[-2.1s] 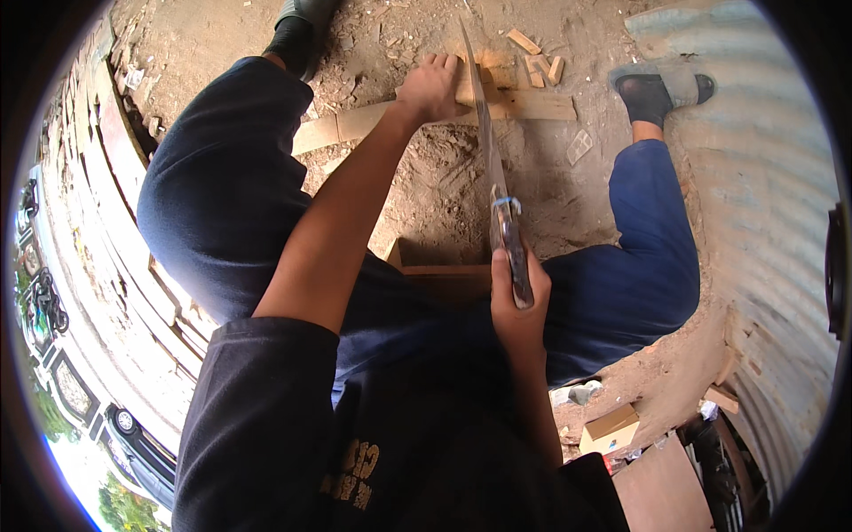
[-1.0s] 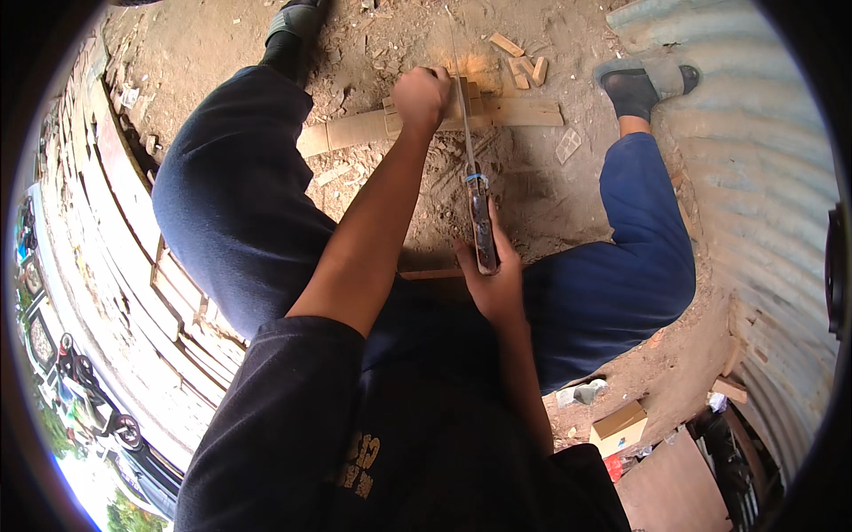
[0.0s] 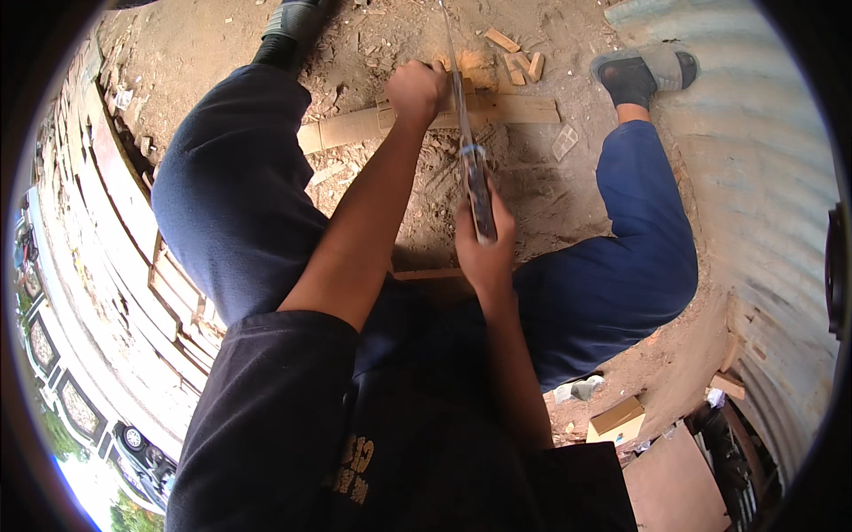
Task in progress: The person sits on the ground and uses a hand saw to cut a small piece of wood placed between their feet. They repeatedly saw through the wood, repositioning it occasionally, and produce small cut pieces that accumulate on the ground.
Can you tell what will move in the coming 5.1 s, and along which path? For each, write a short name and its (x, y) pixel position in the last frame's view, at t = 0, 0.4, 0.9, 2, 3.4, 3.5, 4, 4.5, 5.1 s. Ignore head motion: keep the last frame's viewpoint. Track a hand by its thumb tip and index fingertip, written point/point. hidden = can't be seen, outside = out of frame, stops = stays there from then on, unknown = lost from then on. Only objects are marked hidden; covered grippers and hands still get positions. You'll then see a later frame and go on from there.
hand saw with dark handle: (467, 136) (463, 114) (463, 147) (473, 126) (466, 137) (464, 153) (466, 156) (472, 179) (464, 119)
left hand: (437, 63)/(423, 79) (432, 60)/(424, 81) (435, 65)/(425, 79) (457, 119)/(436, 76) (451, 118)/(439, 69) (449, 117)/(437, 68) (443, 128)/(431, 76) (453, 130)/(433, 80) (451, 126)/(433, 83)
right hand: (466, 212)/(476, 180) (462, 196)/(471, 163) (464, 215)/(478, 176) (471, 205)/(474, 185) (457, 213)/(467, 175) (457, 237)/(472, 192) (464, 242)/(483, 202) (468, 255)/(481, 216) (463, 209)/(471, 170)

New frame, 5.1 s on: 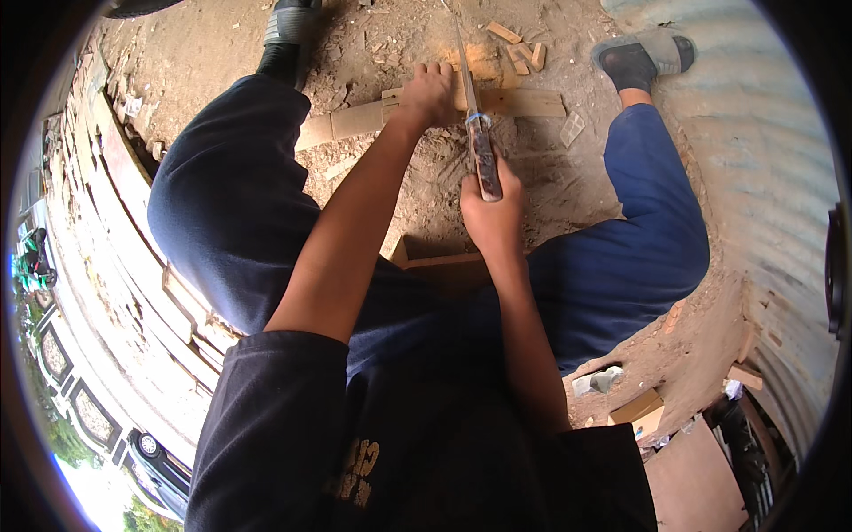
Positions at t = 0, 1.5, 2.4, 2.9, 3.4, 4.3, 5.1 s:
hand saw with dark handle: (473, 106) (478, 100) (485, 142) (503, 199) (503, 198) (498, 180) (494, 211)
right hand: (476, 193)/(482, 156) (479, 189)/(479, 172) (484, 198)/(489, 174) (497, 264)/(519, 226) (501, 281)/(519, 245) (500, 257)/(511, 227) (489, 269)/(505, 237)

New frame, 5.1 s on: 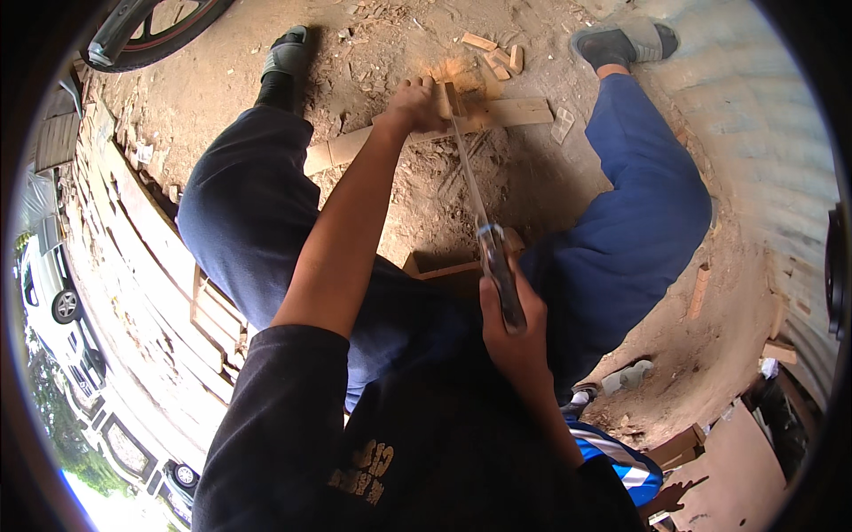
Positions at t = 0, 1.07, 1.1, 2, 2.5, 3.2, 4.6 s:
hand saw with dark handle: (481, 213) (483, 216) (486, 227) (466, 135) (464, 151) (460, 127) (462, 139)
left hand: (448, 130)/(426, 80) (448, 134)/(427, 94) (449, 132)/(427, 92) (449, 127)/(428, 84) (454, 130)/(425, 87) (447, 128)/(422, 88) (421, 88)/(420, 105)
right hand: (482, 269)/(497, 237) (487, 256)/(490, 236) (489, 259)/(492, 237) (470, 203)/(474, 187) (463, 205)/(472, 182) (462, 182)/(461, 185) (461, 196)/(473, 170)

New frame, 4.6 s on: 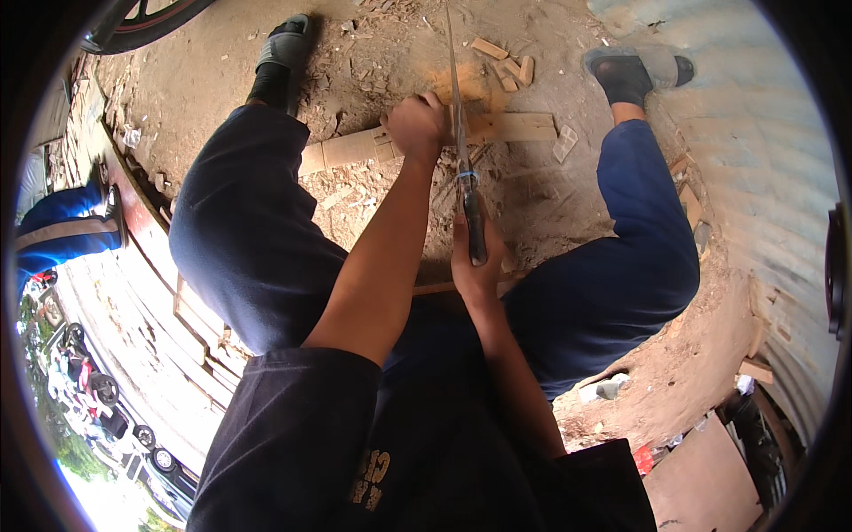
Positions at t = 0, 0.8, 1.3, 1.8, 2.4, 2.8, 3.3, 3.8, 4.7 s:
hand saw with dark handle: (463, 157) (465, 175) (478, 185) (491, 244) (501, 250) (518, 275) (521, 288) (510, 301) (519, 297)
small wooden block: (449, 122) (449, 127) (443, 120) (443, 118) (436, 106) (427, 99) (444, 106) (415, 121) (445, 118)
left hand: (422, 93)/(419, 109) (419, 94)/(426, 116) (414, 91)/(423, 115) (412, 89)/(417, 112) (409, 85)/(406, 106) (403, 76)/(393, 94) (427, 118)/(416, 84) (416, 150)/(401, 107) (431, 136)/(425, 93)
right hand: (457, 217)/(471, 189) (465, 226)/(477, 200) (485, 266)/(490, 240) (495, 316)/(516, 278) (501, 338)/(515, 300) (519, 352)/(534, 314) (520, 370)/(536, 329) (522, 383)/(534, 343) (511, 381)/(530, 340)

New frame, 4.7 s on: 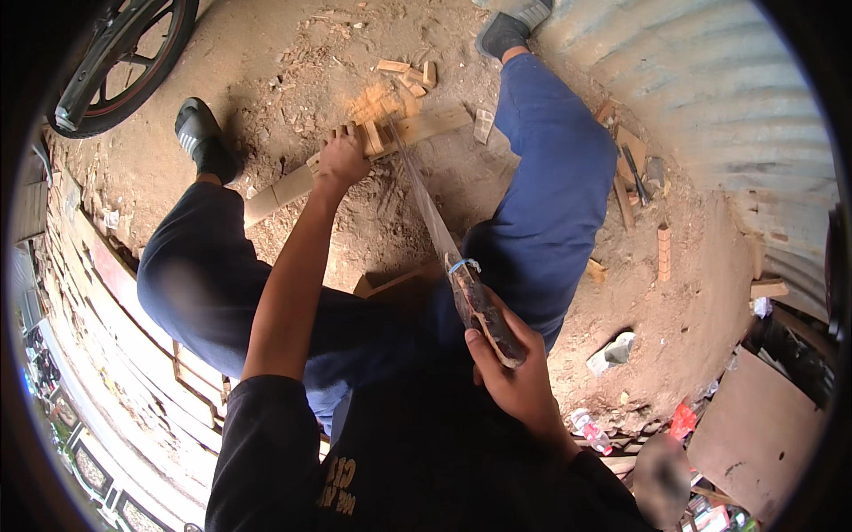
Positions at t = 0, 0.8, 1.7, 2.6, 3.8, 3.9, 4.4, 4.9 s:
hand saw with dark handle: (449, 250) (449, 261) (438, 259) (432, 251) (403, 204) (418, 231) (389, 175) (385, 163)
left hand: (365, 157)/(351, 122) (374, 156)/(351, 125) (386, 155)/(357, 118) (368, 156)/(357, 126) stops
right hand: (467, 335)/(477, 291) (468, 343)/(482, 297) (466, 339)/(476, 296) (450, 322)/(464, 269) (423, 269)/(431, 229) (431, 287)/(442, 244) (410, 242)/(418, 206) (405, 226)/(411, 193)

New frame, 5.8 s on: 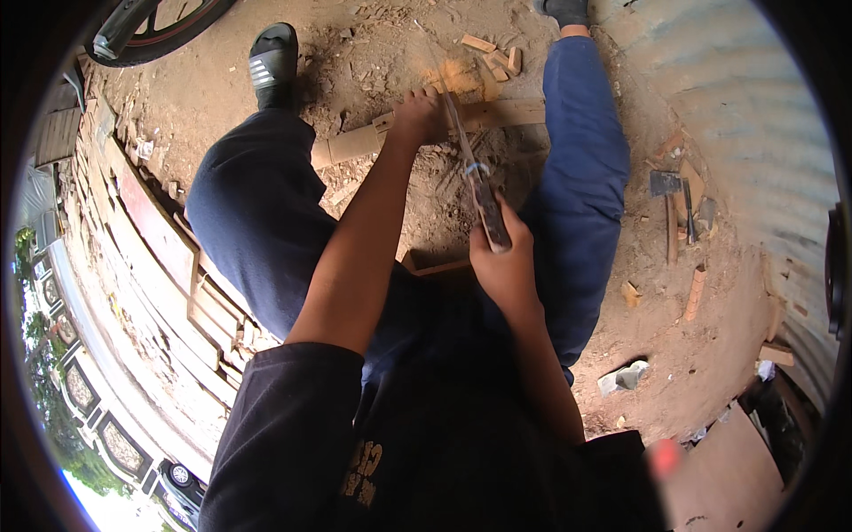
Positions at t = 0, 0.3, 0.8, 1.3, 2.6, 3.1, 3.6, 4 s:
hand saw with dark handle: (469, 154) (469, 163) (462, 129) (464, 145) (466, 148) (461, 134) (462, 142) (466, 159)
right hand: (476, 223)/(484, 187) (476, 223)/(486, 183) (478, 202)/(481, 172) (472, 213)/(480, 174) (476, 220)/(484, 183) (471, 202)/(477, 170) (467, 214)/(478, 173) (474, 218)/(480, 186)

